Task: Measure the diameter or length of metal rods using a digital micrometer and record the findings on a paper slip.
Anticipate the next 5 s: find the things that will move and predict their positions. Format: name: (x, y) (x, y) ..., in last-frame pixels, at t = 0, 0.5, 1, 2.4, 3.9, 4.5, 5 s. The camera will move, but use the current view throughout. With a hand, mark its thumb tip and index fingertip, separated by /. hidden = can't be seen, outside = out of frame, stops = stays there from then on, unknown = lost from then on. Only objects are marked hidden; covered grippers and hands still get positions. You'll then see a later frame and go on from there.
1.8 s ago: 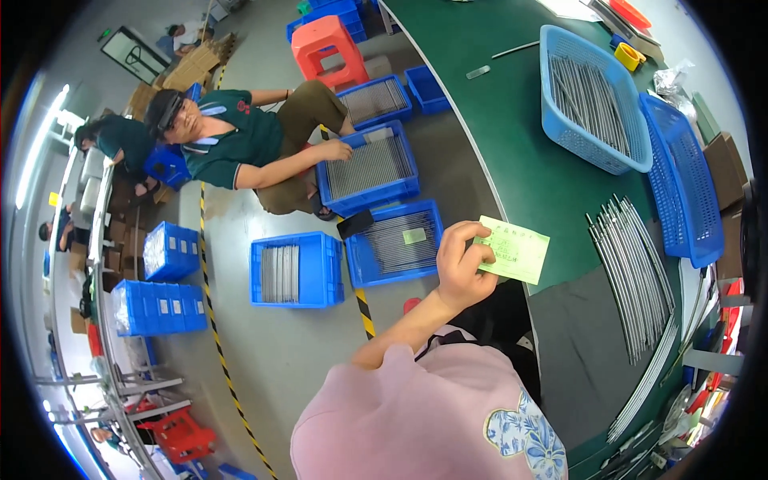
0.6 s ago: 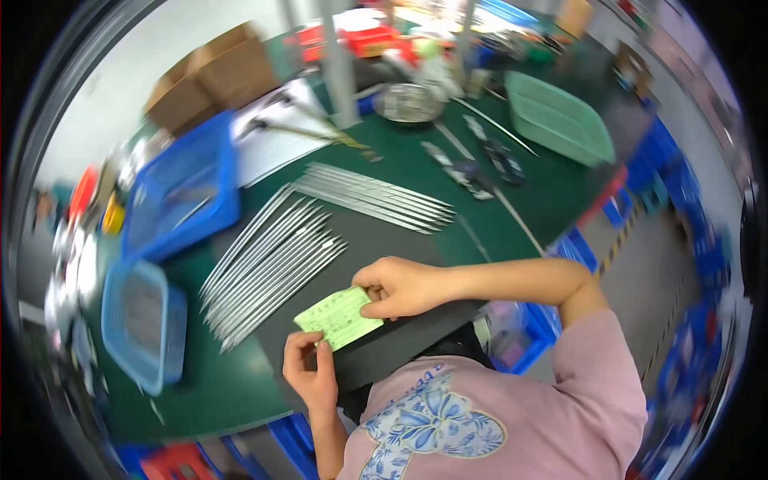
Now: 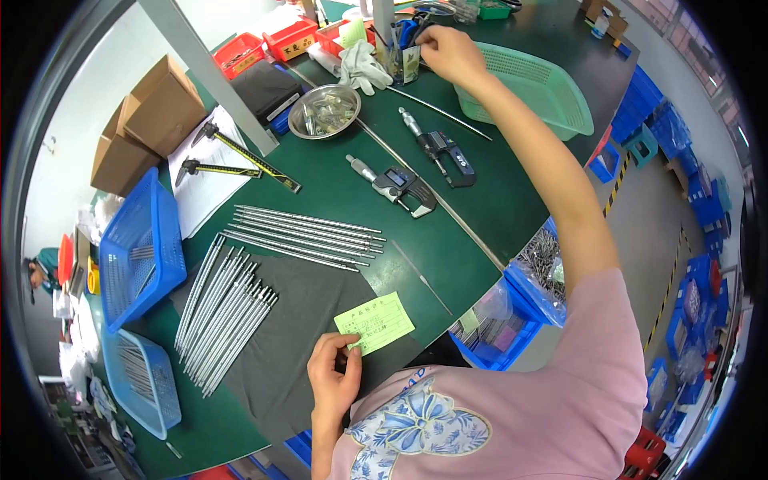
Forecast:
green paper slip: (374, 323) (379, 327) (379, 307) stops
left hand: (354, 348)/(353, 340) (358, 354)/(358, 345) (360, 341)/(354, 324) (398, 364)/(395, 341) stops
right hand: (422, 51)/(420, 44) (419, 21)/(415, 17) (481, 10)/(492, 10) (405, 313)/(414, 309) stops

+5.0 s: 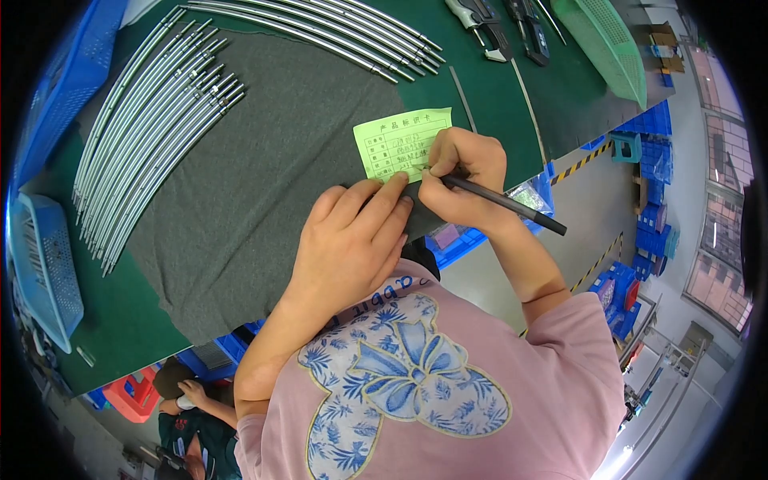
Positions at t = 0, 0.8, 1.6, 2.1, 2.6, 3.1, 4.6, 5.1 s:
green paper slip: (401, 145) (402, 145) (407, 149) (409, 148) (144, 357) (217, 371) (229, 373) hidden
black pen: (496, 198) (500, 196) (511, 187) (618, 47) hidden hidden hidden hidden
left hand: (396, 236)/(404, 204) (397, 236)/(405, 203) (368, 193)/(373, 155) (360, 154)/(371, 108) (164, 375)/(154, 369) (228, 374)/(225, 374) (230, 378)/(226, 375) (104, 366)/(102, 358)
right hand: (429, 171)/(450, 172) (435, 169)/(455, 168) (449, 164)/(471, 162) (600, 31)/(610, 9) unknown

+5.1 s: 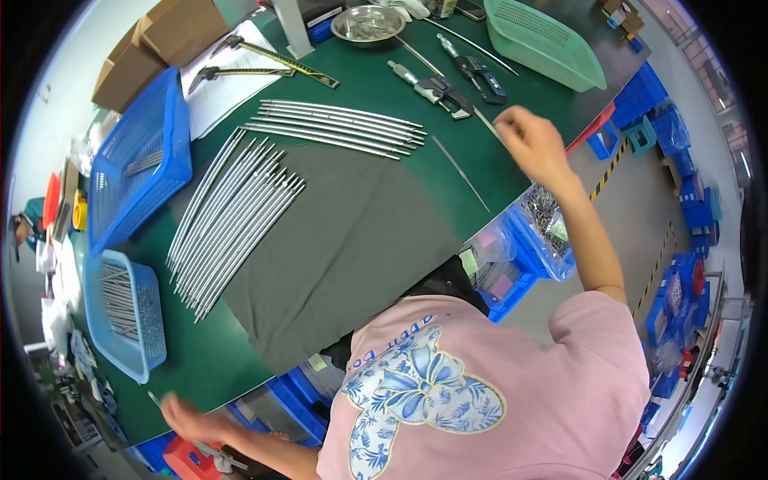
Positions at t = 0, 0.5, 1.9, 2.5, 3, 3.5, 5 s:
steel rod: hidden hidden (249, 218) (280, 244) (276, 247) (278, 252) (280, 264)
grey digital micrometer: (437, 91) (437, 91) (426, 93) (425, 173) (418, 181) (418, 187) (418, 204)
left hand: (179, 396)/(177, 391) (360, 168)/(363, 173) (304, 211)/(304, 196) (332, 249)/(326, 232) (341, 254)/(331, 238) (347, 259)/(334, 243) (332, 280)/(314, 262)
right hand: (506, 120)/(504, 120) (392, 163)/(401, 155) (432, 94)/(440, 89) (444, 131)/(389, 168) (434, 114)/(382, 177) (432, 119)/(378, 180) (424, 140)/(371, 200)

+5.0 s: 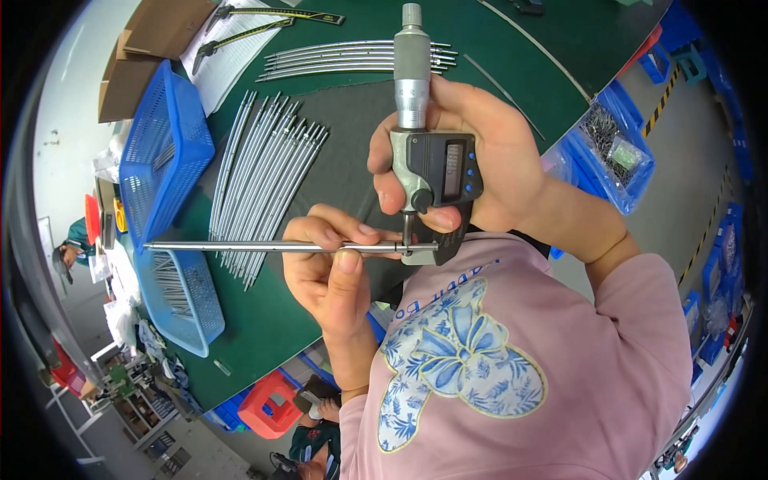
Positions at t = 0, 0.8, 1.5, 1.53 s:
right hand: (434, 67)/(377, 156) (444, 55)/(380, 152) stops

